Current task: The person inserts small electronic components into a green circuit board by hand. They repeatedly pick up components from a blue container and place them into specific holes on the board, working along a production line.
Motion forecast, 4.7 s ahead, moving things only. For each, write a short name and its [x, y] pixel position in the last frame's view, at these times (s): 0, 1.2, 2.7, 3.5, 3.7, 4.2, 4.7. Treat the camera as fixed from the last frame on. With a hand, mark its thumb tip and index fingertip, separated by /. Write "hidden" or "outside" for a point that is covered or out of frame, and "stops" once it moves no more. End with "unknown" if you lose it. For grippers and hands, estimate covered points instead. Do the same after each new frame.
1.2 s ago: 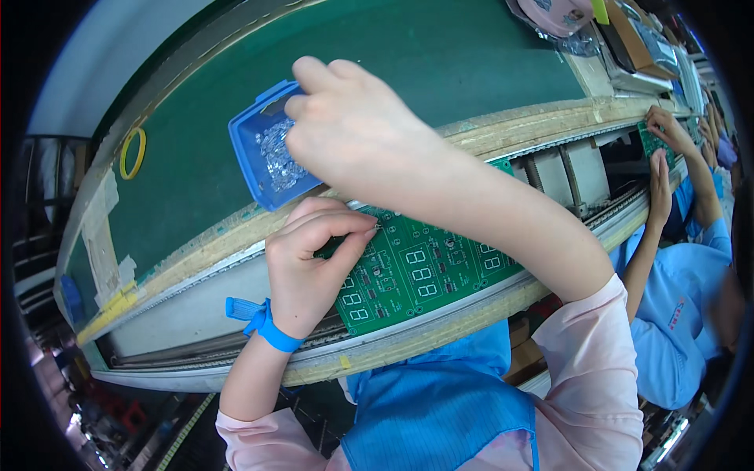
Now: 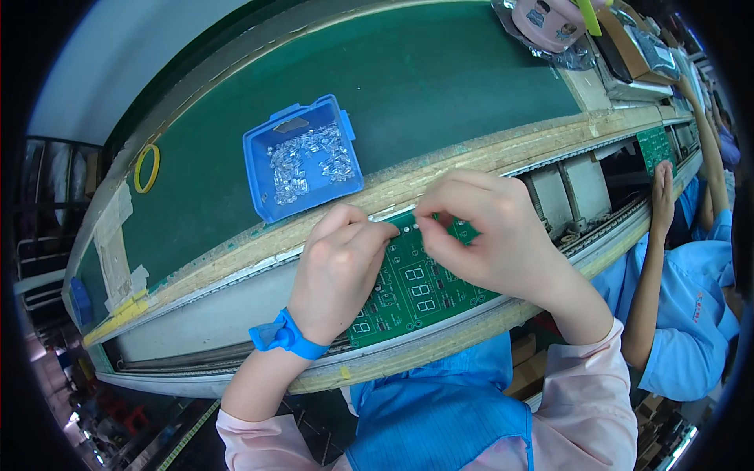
small clear LED: [416, 225] [445, 234] [434, 244] hidden hidden hidden hidden
small clear LED: hidden hidden hidden hidden hidden [340, 168] [368, 221]
left hand: [379, 247]/[389, 234] [299, 163]/[298, 154] [298, 159]/[298, 155] [348, 255]/[350, 245] [352, 254]/[352, 243] stops
right hand: [429, 226]/[429, 218] [452, 237]/[450, 224] [448, 242]/[447, 234] [321, 168]/[325, 164] [322, 160]/[322, 156] [373, 183]/[367, 174] [397, 234]/[387, 227]

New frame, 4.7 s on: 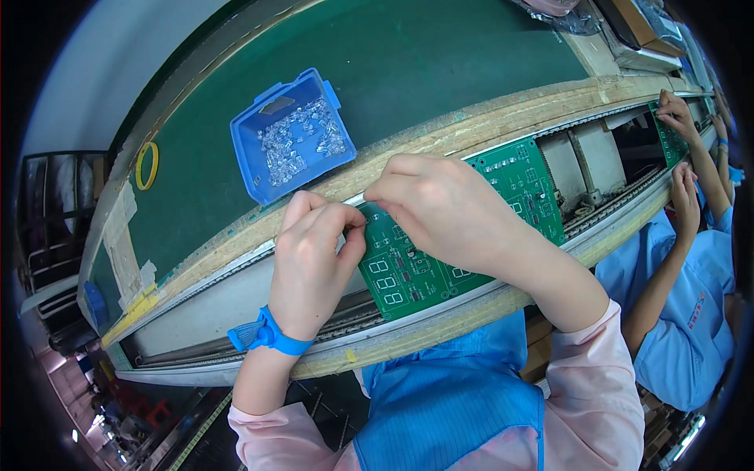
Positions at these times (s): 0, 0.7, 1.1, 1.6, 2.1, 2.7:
small clear LED: [365, 198] [371, 196] [372, 196] [381, 185] [390, 205] [389, 210]
left hand: [356, 231]/[356, 223] [350, 231]/[353, 220] [355, 228]/[363, 213] [354, 222]/[344, 211] [291, 145]/[295, 139] [297, 147]/[292, 147]
right hand: [397, 210]/[386, 203] [397, 201]/[392, 200] [396, 200]/[391, 199] [392, 181]/[385, 178] [396, 206]/[384, 195] [408, 206]/[396, 201]

